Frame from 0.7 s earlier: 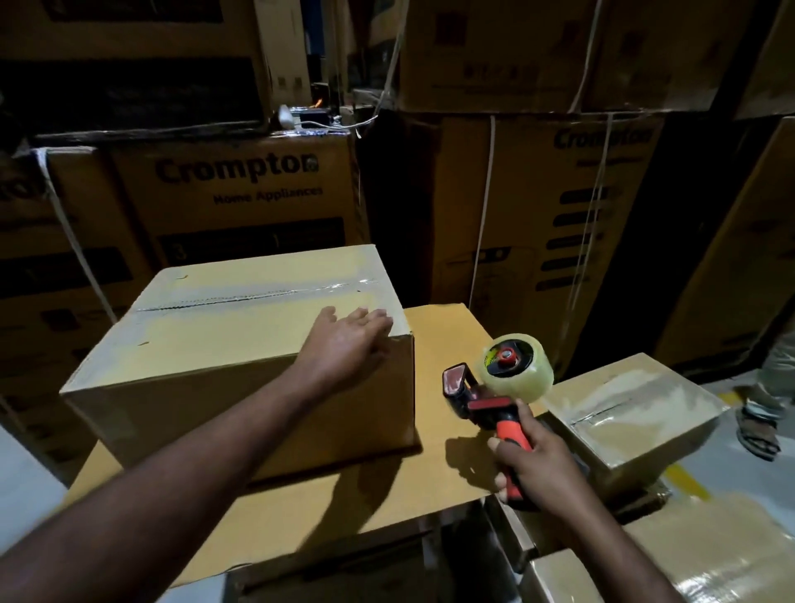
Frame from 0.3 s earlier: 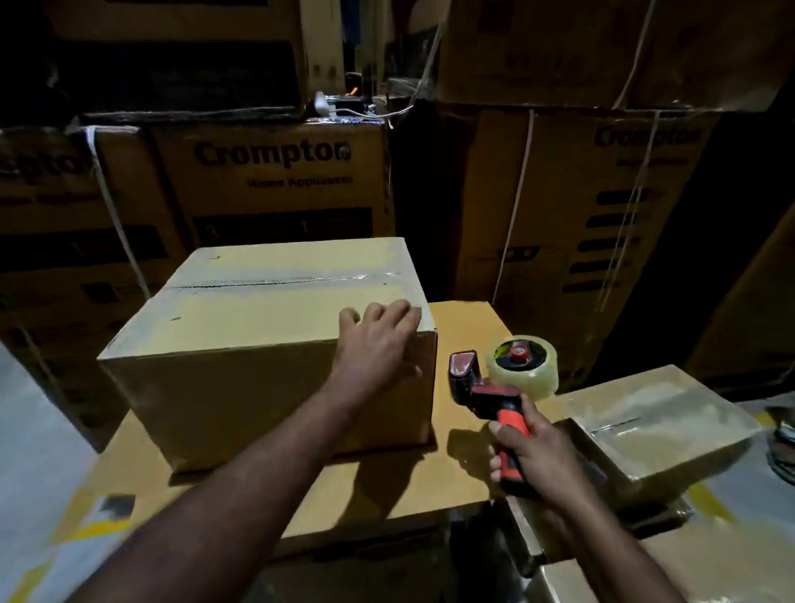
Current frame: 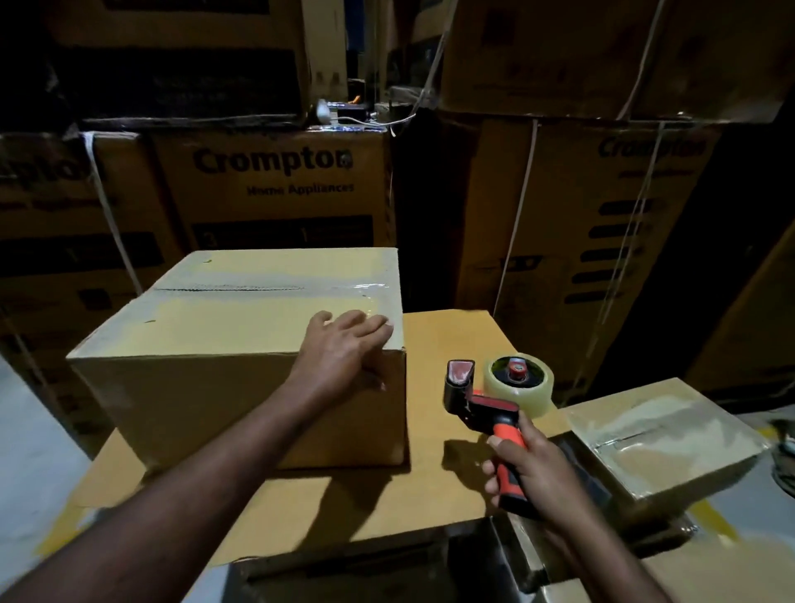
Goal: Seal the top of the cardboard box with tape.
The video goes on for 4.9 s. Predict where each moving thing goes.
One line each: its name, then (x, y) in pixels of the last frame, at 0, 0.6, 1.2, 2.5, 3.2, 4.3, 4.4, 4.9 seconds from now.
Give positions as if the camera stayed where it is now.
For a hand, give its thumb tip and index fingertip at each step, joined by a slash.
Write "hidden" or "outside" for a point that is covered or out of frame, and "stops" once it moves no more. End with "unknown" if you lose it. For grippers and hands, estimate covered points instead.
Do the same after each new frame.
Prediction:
taped cardboard box with white label: (248, 352) (235, 336) (255, 336) (283, 342) (283, 344) (288, 348) stops
red-handled tape dispenser: (499, 410) (444, 379) (433, 369) (442, 368) stops
left hand: (385, 382)/(391, 319) (356, 387)/(361, 330) (354, 385)/(357, 313) (223, 353)/(190, 324) (247, 368)/(238, 339) (182, 358)/(175, 324) (184, 354)/(176, 324) (293, 310)/(293, 293)
right hand: (491, 440)/(507, 403) (431, 395)/(440, 377) (419, 342)/(433, 345) (253, 411)/(251, 399) (280, 387)/(264, 373) (385, 289)/(387, 295) (387, 290)/(390, 297) (318, 323)/(318, 335)

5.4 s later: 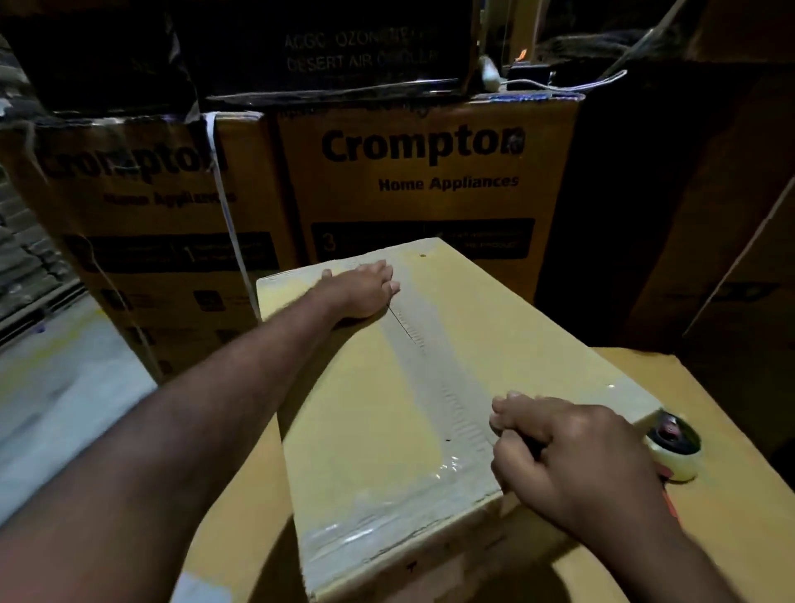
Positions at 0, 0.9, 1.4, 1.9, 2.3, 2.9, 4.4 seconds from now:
taped cardboard box with white label: (429, 429) (430, 419) (455, 449) (439, 472) (417, 462) (397, 446) hidden
left hand: (396, 281)/(389, 264) (442, 317)/(424, 288) (578, 510)/(507, 407) (399, 512)/(355, 424) (302, 434)/(264, 406) (306, 360)/(261, 358) unknown
right hand: (511, 439)/(500, 436) (507, 425)/(494, 419) (636, 394)/(620, 359) (582, 427)/(599, 431) (525, 404)/(547, 344) (510, 358)/(527, 341) unknown

